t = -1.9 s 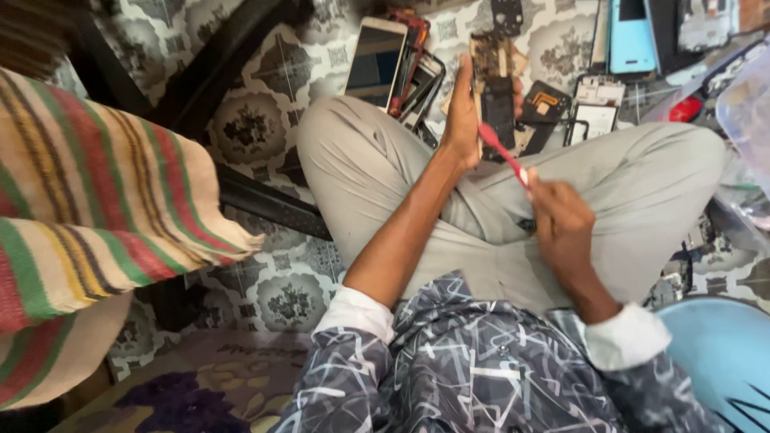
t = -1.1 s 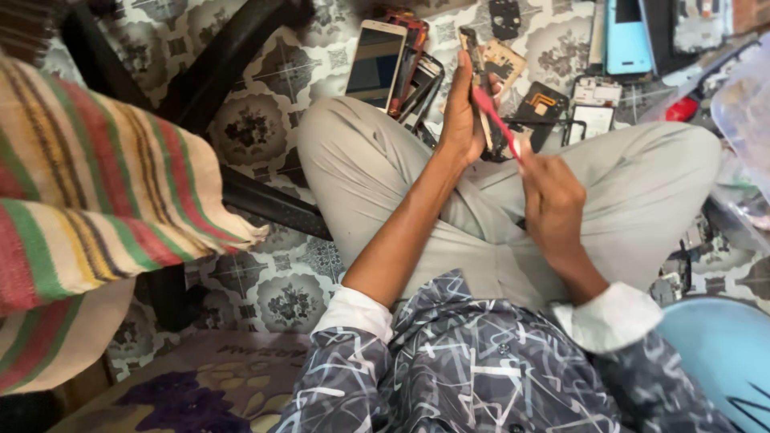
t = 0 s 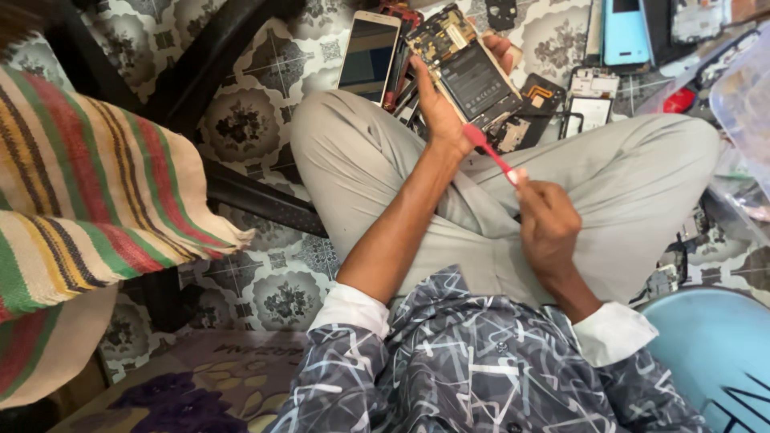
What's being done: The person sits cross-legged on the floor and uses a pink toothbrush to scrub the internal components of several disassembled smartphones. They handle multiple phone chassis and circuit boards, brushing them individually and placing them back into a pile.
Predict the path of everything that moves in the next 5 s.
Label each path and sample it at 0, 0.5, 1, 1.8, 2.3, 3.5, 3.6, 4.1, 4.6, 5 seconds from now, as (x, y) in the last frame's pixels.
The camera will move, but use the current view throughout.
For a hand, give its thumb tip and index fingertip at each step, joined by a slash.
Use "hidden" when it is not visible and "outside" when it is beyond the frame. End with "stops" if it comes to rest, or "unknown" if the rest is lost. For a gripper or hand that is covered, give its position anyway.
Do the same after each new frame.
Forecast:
pink toothbrush: (498, 161) (496, 160) (542, 156) (553, 103) (564, 102) (565, 113) (561, 109) (567, 99) (559, 101) (554, 105)
white-front smartphone with exposed battery and circuit board: (464, 72) (471, 73) (468, 74) (507, 96) (518, 100) (539, 111) (537, 111) (538, 110) (535, 114) (531, 119)
left hand: (407, 60)/(479, 33) (417, 58)/(490, 31) (413, 58)/(492, 29) (462, 66)/(535, 64) (478, 67)/(542, 83) (504, 73)/(574, 98) (504, 70)/(580, 104) (507, 72)/(561, 85) (508, 74)/(560, 93) (489, 75)/(564, 104)
right hand: (521, 192)/(519, 179) (522, 195)/(516, 178) (551, 195)/(557, 171) (559, 150)/(564, 123) (568, 150)/(574, 125) (582, 156)/(578, 141) (577, 151)/(575, 151) (582, 146)/(576, 150) (574, 141)/(572, 143) (569, 144)/(564, 146)

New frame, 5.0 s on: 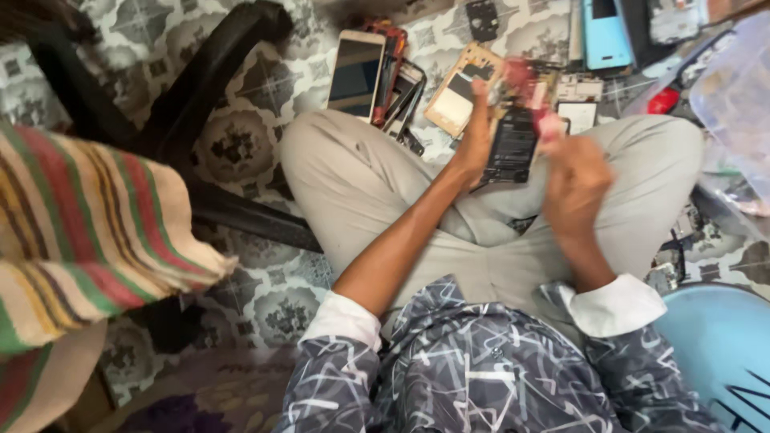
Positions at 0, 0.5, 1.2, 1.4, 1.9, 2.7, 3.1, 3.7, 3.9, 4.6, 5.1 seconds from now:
pink toothbrush: (538, 108) (555, 114) (609, 101) (614, 101) (620, 95) (582, 107) (592, 107) (555, 126) (584, 113) (582, 105) (568, 137)
white-front smartphone with exposed battery and circuit board: (517, 123) (518, 119) (521, 117) (522, 124) (530, 132) (531, 138) (528, 134) (522, 127) (520, 126) (504, 120) (502, 121)
left hand: (473, 81)/(549, 107) (485, 81)/(547, 104) (491, 81)/(551, 101) (503, 89)/(550, 101) (518, 98)/(556, 120) (526, 104)/(558, 132) (509, 91)/(559, 118) (489, 85)/(548, 123) (490, 86)/(550, 112) (477, 73)/(540, 114) (475, 72)/(532, 106)
right hand: (556, 146)/(550, 148) (575, 154)/(572, 146) (612, 148)/(623, 124) (631, 132)/(641, 108) (644, 118)/(650, 94) (612, 130)/(617, 112) (612, 130)/(613, 112) (583, 157)/(584, 139) (601, 139)/(600, 132) (602, 144)/(603, 123) (589, 166)/(591, 149)

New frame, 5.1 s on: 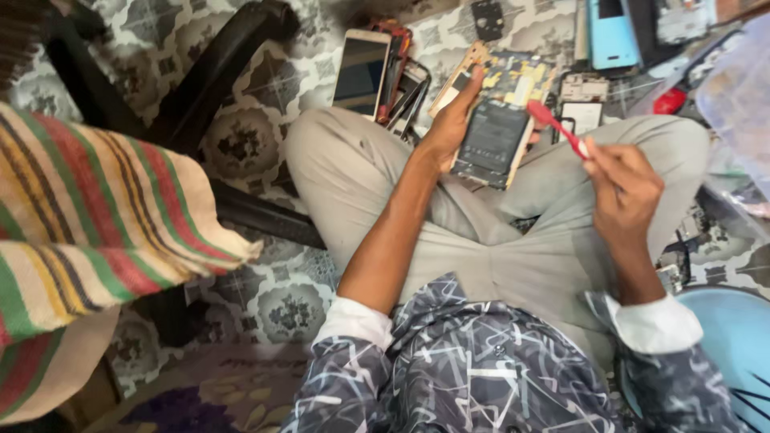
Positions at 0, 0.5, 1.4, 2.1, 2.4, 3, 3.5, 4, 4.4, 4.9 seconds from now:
pink toothbrush: (567, 133) (542, 175) (539, 178) (511, 152) (500, 164) (490, 158) (478, 133) (487, 113) (514, 98) (507, 89)
white-front smartphone with exposed battery and circuit board: (500, 118) (492, 107) (473, 84) (459, 83) (461, 79) (458, 84) (464, 89) (477, 95) (479, 97) (484, 101)
left hand: (473, 69)/(531, 103) (461, 60)/(525, 91) (429, 50)/(500, 57) (405, 58)/(479, 35) (408, 58)/(479, 40) (413, 66)/(471, 43) (419, 70)/(478, 49) (435, 72)/(496, 52) (436, 68)/(504, 75) (442, 75)/(502, 61)
right hand: (589, 162)/(590, 145) (570, 194)/(567, 175) (570, 198)/(561, 184) (526, 193)/(527, 170) (521, 196)/(516, 181) (509, 193)/(505, 172) (498, 172)/(496, 150) (501, 162)/(503, 136) (524, 142)/(528, 119) (518, 132)/(518, 116)

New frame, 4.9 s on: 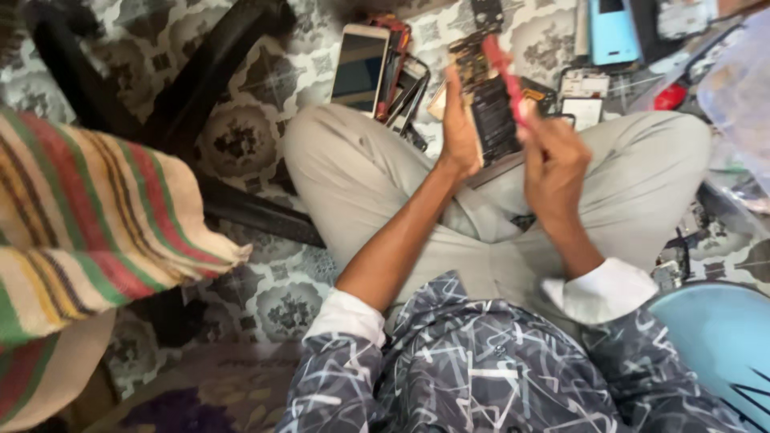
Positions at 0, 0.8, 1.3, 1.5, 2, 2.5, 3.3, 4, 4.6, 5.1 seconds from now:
pink toothbrush: (511, 87) (532, 66) (529, 93) (486, 127) (493, 154) (501, 162) (572, 56) (504, 37) (594, 17) (544, 25)
white-front smartphone with exposed battery and circuit board: (487, 99) (495, 99) (488, 95) (480, 90) (469, 85) (457, 84) (405, 61) (409, 54) (424, 62) (492, 97)
gold phone back cover: (439, 102) (439, 102) (439, 102) (439, 102) (439, 102) (439, 102) (439, 102) (472, 70) (531, 53) (528, 83)
left hand: (446, 72)/(506, 58) (454, 66)/(518, 73) (444, 65)/(513, 62) (434, 65)/(506, 50) (420, 59)/(491, 43) (403, 61)/(477, 39) (382, 42)/(410, 10) (402, 43)/(408, 7) (393, 34)/(438, 16) (467, 51)/(519, 71)
right hand: (522, 131)/(523, 114) (536, 112)/(532, 96) (537, 137)/(539, 116) (509, 168)/(508, 143) (515, 191)/(514, 167) (522, 199)/(521, 178) (545, 104)/(559, 99) (494, 74)/(506, 76) (567, 46)/(558, 52) (539, 57)/(555, 64)

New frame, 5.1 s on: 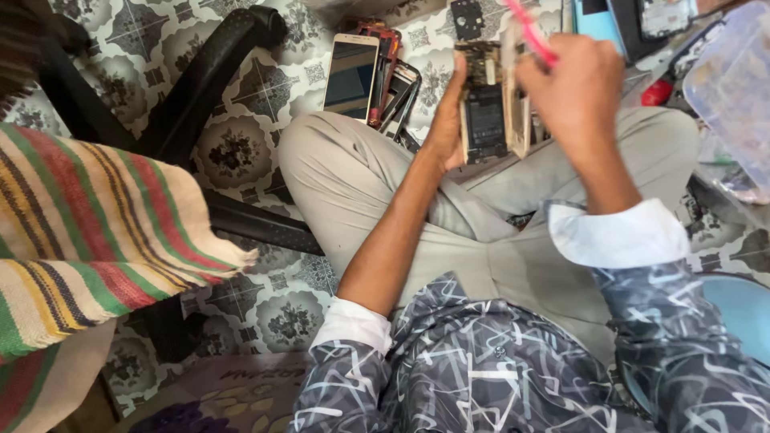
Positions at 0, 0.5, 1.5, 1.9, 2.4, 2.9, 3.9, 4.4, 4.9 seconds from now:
pink toothbrush: (531, 31) (512, 34) (526, 96) (506, 98) (537, 88) (554, 91) (457, 152) (567, 103) (545, 106)
white-front smartphone with exposed battery and circuit board: (484, 103) (475, 89) (473, 82) (472, 85) (485, 89) (495, 100) (478, 104) (493, 115) (500, 121)
gold phone back cover: (515, 91) (414, 92) (440, 89) (438, 94) (459, 97) (487, 104) hidden hidden hidden
left hand: (457, 59)/(509, 77) (442, 58)/(502, 56) (481, 78)/(501, 55) (471, 76)/(506, 61) (492, 84)/(510, 53) (485, 87)/(492, 75) (473, 85)/(489, 56) (486, 92)/(517, 65) (496, 94)/(495, 77)
right hand: (527, 63)/(544, 69) (499, 66)/(506, 71) (495, 139)/(523, 106) (472, 155)/(515, 108) (518, 130)/(518, 125) (526, 129)/(526, 126) (479, 155)/(482, 135) (528, 141)/(528, 142) (515, 140)/(523, 143)

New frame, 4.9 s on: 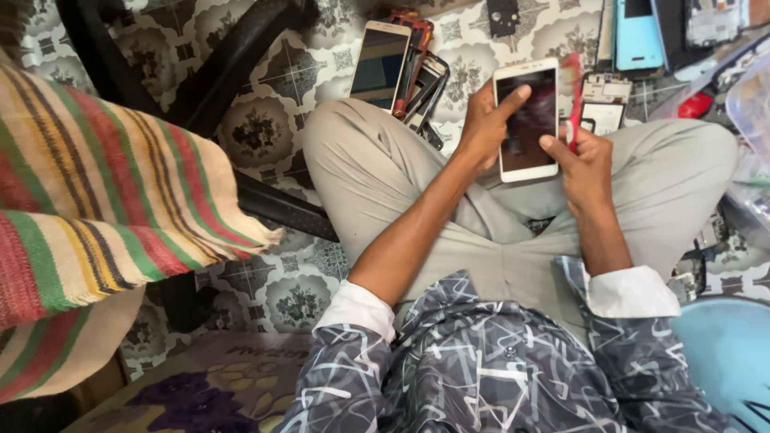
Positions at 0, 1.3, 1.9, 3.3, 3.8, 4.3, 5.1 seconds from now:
pink toothbrush: (576, 108) (633, 45) (569, 81) (535, 90) (583, 75) (667, 32) (715, 2)
white-front smartphone with exposed battery and circuit board: (528, 120) (551, 122) (534, 77) (499, 78) (357, 34) (375, 65) (366, 52)
left hand: (527, 92)/(528, 75) (544, 134)/(544, 121) (517, 110)/(512, 99) (490, 100)/(490, 84) (350, 47)/(350, 35) (358, 89)/(350, 67) (358, 80)/(344, 61)
right hand: (542, 140)/(549, 144) (585, 79)/(588, 81) (537, 117)/(544, 125) (507, 128)/(508, 133) (553, 112)/(548, 114) (625, 77)/(619, 79) (694, 38)/(700, 28)

